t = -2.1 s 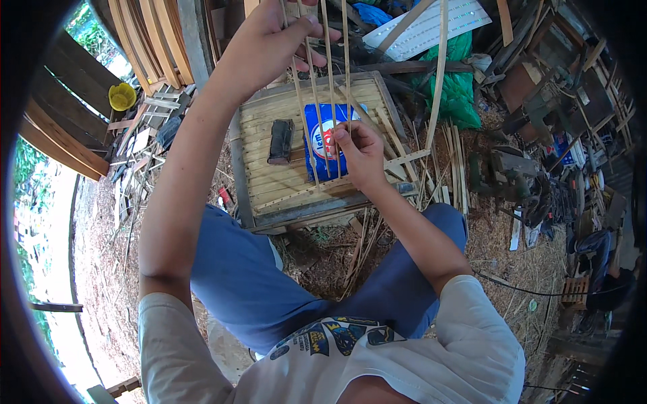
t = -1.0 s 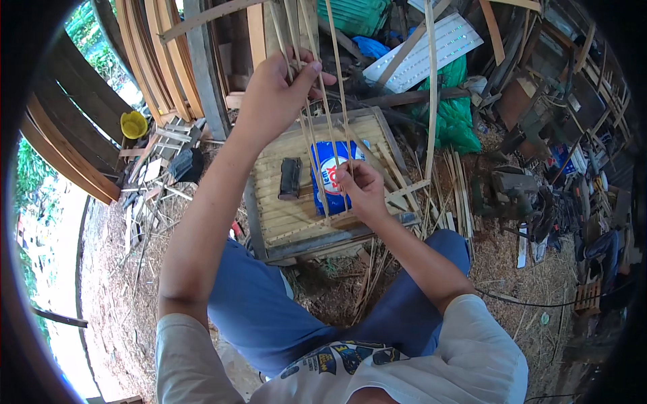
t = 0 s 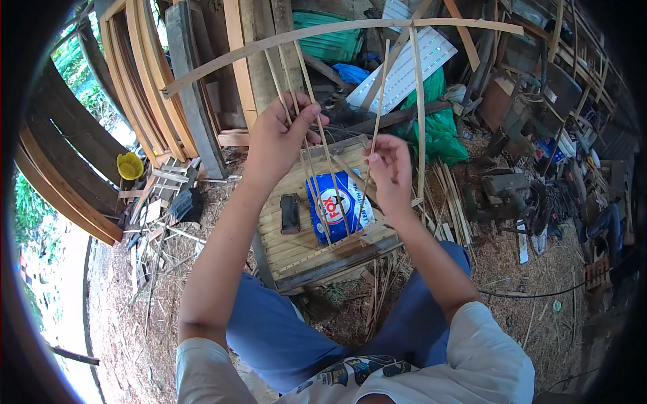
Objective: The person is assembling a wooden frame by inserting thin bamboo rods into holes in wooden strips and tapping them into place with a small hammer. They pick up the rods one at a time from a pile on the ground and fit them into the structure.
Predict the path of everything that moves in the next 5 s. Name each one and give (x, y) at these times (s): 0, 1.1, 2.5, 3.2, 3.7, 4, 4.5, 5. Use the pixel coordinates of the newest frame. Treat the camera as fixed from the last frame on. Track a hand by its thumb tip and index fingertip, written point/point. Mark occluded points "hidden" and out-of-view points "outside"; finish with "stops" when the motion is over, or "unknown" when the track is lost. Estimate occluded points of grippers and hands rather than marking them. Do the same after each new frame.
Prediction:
wooden frame of drilled strips: (421, 111) (418, 120) (429, 117) (428, 137) (432, 139) (426, 136) (421, 144) (422, 141)
bunch of three thin bamboo rods: (306, 141) (310, 155) (311, 138) (314, 149) (317, 148) (318, 158) stops
single thin bamboo rod: (379, 113) (324, 161) (331, 191) stops
left hand: (315, 103)/(312, 105) (317, 102)/(315, 105) (322, 109)/(319, 110) (325, 108)/(322, 108) (328, 112)/(323, 109) (327, 109)/(323, 107) stops
right hand: (370, 153)/(376, 137) (333, 147)/(327, 141) (320, 35)/(309, 26) (326, 30)/(316, 23) (332, 46)/(321, 21) (359, 147)/(361, 126) (336, 230)/(334, 226) (336, 233)/(334, 228)

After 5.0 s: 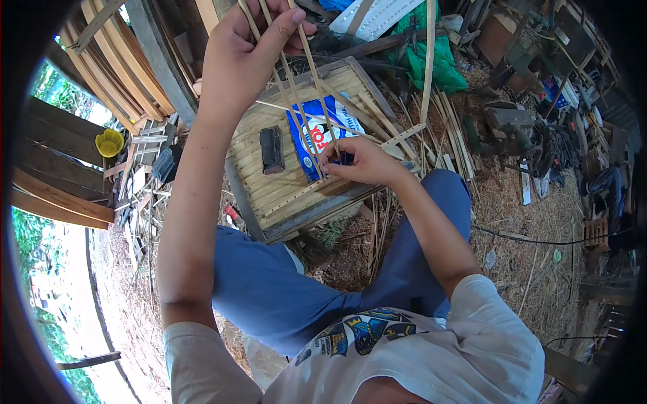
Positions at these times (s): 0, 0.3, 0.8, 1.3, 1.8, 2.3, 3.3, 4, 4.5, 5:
wooden frame of drilled strips: (430, 48) (435, 37) (439, 41) (435, 56) (435, 44) (437, 40) (420, 46) (425, 49) (432, 37) (440, 19)
bunch of three thin bamboo rods: (292, 83) (288, 73) (276, 69) (281, 84) (290, 75) (293, 73) (295, 87) (304, 89) (298, 81) (294, 60)
left hand: (292, 12)/(291, 9) (298, 15)/(295, 18) (291, 15)/(285, 17) (291, 14)/(283, 15) (295, 16)/(289, 16) (299, 15)/(295, 19) (292, 16)/(291, 13) (301, 11)/(299, 19) (302, 19)/(297, 17) (305, 19)/(301, 22)
right hand: (326, 168)/(323, 162) (327, 170)/(324, 163) (325, 170)/(323, 164) (327, 169)/(325, 163) (333, 167)/(334, 162) (333, 163)/(329, 156) (332, 167)/(328, 159) (333, 167)/(332, 161) (332, 169)/(331, 160) (368, 120)/(372, 111)

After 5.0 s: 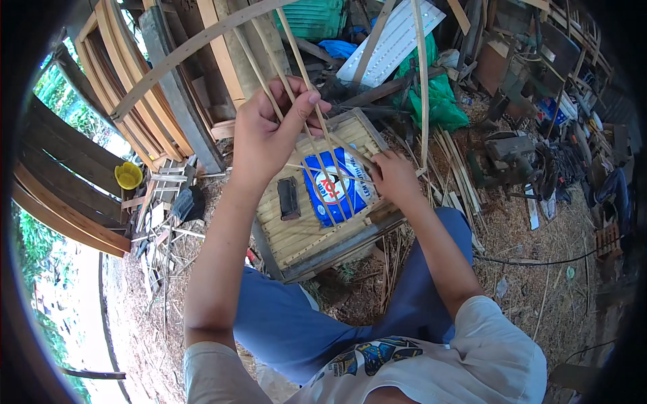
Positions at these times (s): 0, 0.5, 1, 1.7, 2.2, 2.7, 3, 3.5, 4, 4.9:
wooden frame of drilled strips: (424, 79) (424, 84) (429, 82) (437, 72) (438, 75) (442, 80) (437, 82) (436, 91) (436, 82) (434, 87)
bunch of three thin bamboo rods: (306, 126) (309, 131) (315, 127) (313, 128) (314, 131) (315, 136) (314, 141) (316, 145) (314, 134) (308, 137)
small hammer with wooden handle: (359, 157) (362, 127) (449, 87) outside outside outside outside outside (405, 120) (355, 171)
left hand: (313, 91)/(310, 91) (316, 97)/(312, 96) (323, 101)/(320, 96) (323, 105)/(323, 101) (325, 105)/(324, 104) (327, 109)/(325, 107) (324, 106)/(323, 106) (327, 106)/(324, 106) (321, 103)/(319, 104) (315, 105)/(311, 103)
right hand: (374, 168)/(378, 160) (369, 150)/(376, 137) (484, 142)/(476, 113) outside outside outside outside (497, 3)/outside (418, 153)/(413, 141) (331, 198)/(324, 182)

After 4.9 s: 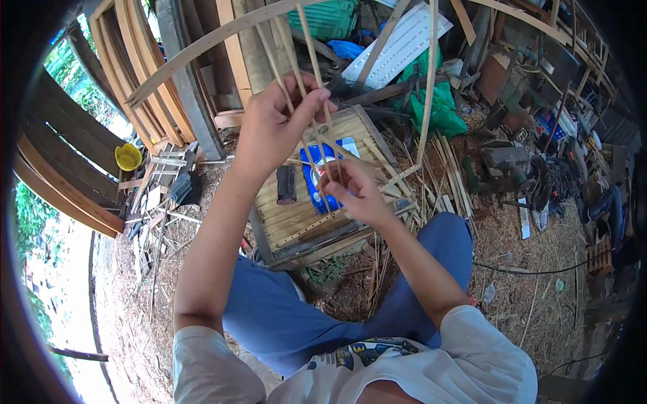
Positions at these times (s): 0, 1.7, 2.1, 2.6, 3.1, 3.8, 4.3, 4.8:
wooden frame of drilled strips: (431, 83) (422, 98) (425, 97) (433, 95) (422, 100) (416, 101) (422, 99) (406, 100)
bunch of three thin bamboo rods: (312, 121) (299, 132) (293, 128) (305, 121) (309, 131) (301, 135) (308, 136) (300, 133)
left hand: (322, 90)/(319, 90) (293, 134)/(291, 109) (306, 147)/(296, 110) (308, 160)/(305, 121) (304, 149)/(298, 113) (302, 157)/(292, 134) (308, 167)/(299, 142) (307, 202)/(306, 181)
right hand: (328, 183)/(323, 168) (327, 202)/(326, 196) (325, 194)/(324, 194) (336, 179)/(327, 185) (331, 184)/(334, 185) (330, 204)/(332, 190) (333, 197)/(338, 187) (338, 193)/(340, 183)

